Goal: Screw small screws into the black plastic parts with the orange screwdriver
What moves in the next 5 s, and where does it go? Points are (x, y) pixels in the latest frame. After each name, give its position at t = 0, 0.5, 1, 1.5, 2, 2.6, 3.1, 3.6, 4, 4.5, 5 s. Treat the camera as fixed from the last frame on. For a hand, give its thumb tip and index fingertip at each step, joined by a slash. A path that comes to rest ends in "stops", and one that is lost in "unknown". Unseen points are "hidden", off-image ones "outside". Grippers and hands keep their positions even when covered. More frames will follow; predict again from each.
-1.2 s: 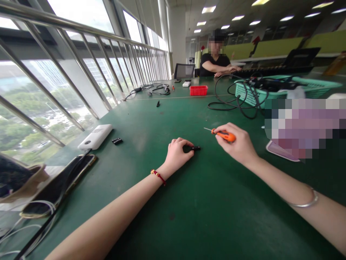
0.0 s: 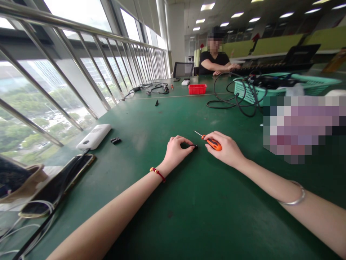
black plastic part: (190, 146) (190, 146) (191, 147) (190, 146) (191, 149) (133, 146) (129, 146) stops
left hand: (193, 147)/(192, 146) (193, 147)/(193, 147) (194, 147)/(194, 147) (193, 145)/(193, 146) (195, 151)/(195, 151) (137, 148)/(136, 148) (128, 143)/(126, 143) (129, 144)/(126, 144) stops

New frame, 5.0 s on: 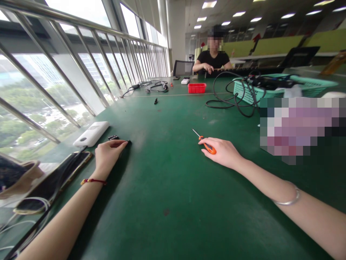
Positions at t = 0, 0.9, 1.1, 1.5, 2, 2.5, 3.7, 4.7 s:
orange screwdriver: (205, 144) (223, 125) (221, 122) (218, 127) (217, 128) (216, 128) (210, 128) (209, 128)
black plastic part: (127, 143) (195, 151) stops
left hand: (127, 144)/(125, 143) (200, 155)/(201, 154) (199, 156)/(199, 154) (198, 155)/(197, 154) stops
right hand: (205, 150)/(200, 145) (217, 127)/(219, 126) (216, 118)/(220, 123) (210, 126)/(217, 130) (210, 127)/(216, 131) (204, 126)/(212, 130) (201, 137)/(204, 127) (204, 135)/(205, 123)

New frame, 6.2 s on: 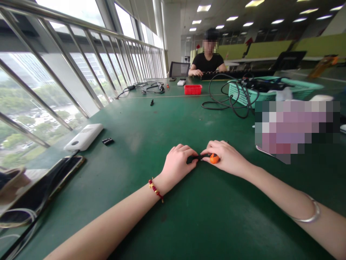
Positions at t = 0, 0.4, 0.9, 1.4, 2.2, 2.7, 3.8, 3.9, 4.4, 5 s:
orange screwdriver: (215, 157) (213, 157) (223, 145) (223, 123) (218, 128) (218, 128) (216, 127) (214, 124) (213, 124) (216, 125)
black plastic part: (196, 157) (198, 156) (191, 155) (190, 153) stops
left hand: (195, 160)/(197, 159) (192, 159)/(193, 154) (192, 158)/(192, 157) (191, 156)/(191, 154) stops
right hand: (203, 158)/(201, 155) (203, 159)/(201, 157) (211, 143)/(211, 142) (215, 117)/(220, 127) (209, 122)/(216, 132) (210, 121)/(217, 132) (205, 126)/(210, 126) (206, 129)/(209, 124) (205, 127)/(209, 119) (206, 125)/(210, 121)

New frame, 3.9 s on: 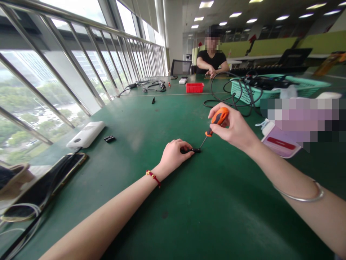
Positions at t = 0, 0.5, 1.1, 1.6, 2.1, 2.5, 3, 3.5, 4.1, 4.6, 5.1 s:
orange screwdriver: (216, 122) (215, 121) (219, 123) (219, 125) (220, 127) (215, 123) (217, 125) (219, 127) (212, 145) stops
black plastic part: (191, 150) (190, 150) (190, 150) (190, 150) (190, 150) (191, 150) (188, 147) (186, 146) (186, 145) (184, 145) (188, 147)
left hand: (193, 154)/(192, 152) (191, 153)/(192, 151) (191, 153)/(192, 151) (192, 153)/(192, 151) (191, 153)/(192, 151) (191, 153)/(192, 152) (189, 151)/(188, 150) (185, 149)/(184, 149) (188, 145)/(186, 146) (186, 145)/(185, 146) (191, 148)/(190, 148)
right hand: (208, 127)/(212, 121) (207, 125)/(212, 117) (208, 123)/(213, 119) (205, 123)/(211, 122) (205, 125)/(208, 122) (206, 128)/(208, 121) (206, 123)/(208, 120) (216, 127)/(215, 129) (208, 149)/(208, 144) (208, 150)/(207, 145) (209, 150)/(204, 145)

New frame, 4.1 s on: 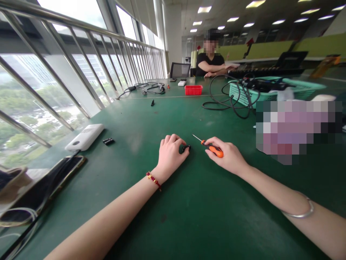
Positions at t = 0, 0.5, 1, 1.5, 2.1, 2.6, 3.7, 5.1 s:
orange screwdriver: (211, 147) (210, 148) (210, 148) (208, 149) (208, 149) (201, 148) (202, 153) (203, 152)
black plastic part: (185, 147) (183, 148) (187, 150) (188, 151) (188, 150) (191, 152) (193, 155) (191, 155)
left hand: (187, 148)/(185, 148) (185, 147)/(184, 148) (190, 151)/(189, 150) (191, 152)/(190, 151) (191, 151)/(191, 151) (193, 153)/(194, 153) (197, 157)/(195, 156) (192, 158)/(192, 156)
right hand: (207, 151)/(207, 147) (207, 152)/(206, 147) (207, 152)/(203, 148) (206, 154)/(201, 148) (207, 154)/(201, 148) (198, 155)/(196, 151) (200, 158)/(199, 156) (199, 155)/(197, 153)

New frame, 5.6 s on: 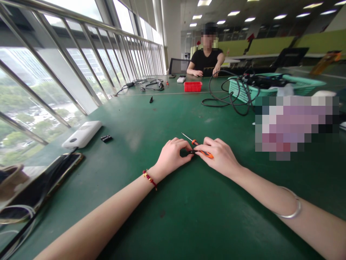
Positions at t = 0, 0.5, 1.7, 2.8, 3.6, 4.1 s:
orange screwdriver: (201, 149) (206, 140) (208, 124) (209, 130) (203, 128) (203, 132)
right hand: (198, 152)/(195, 151) (203, 142)/(202, 135) (201, 125)/(210, 123) (194, 133)/(201, 120) (193, 137)/(198, 118) (192, 138)/(196, 119)

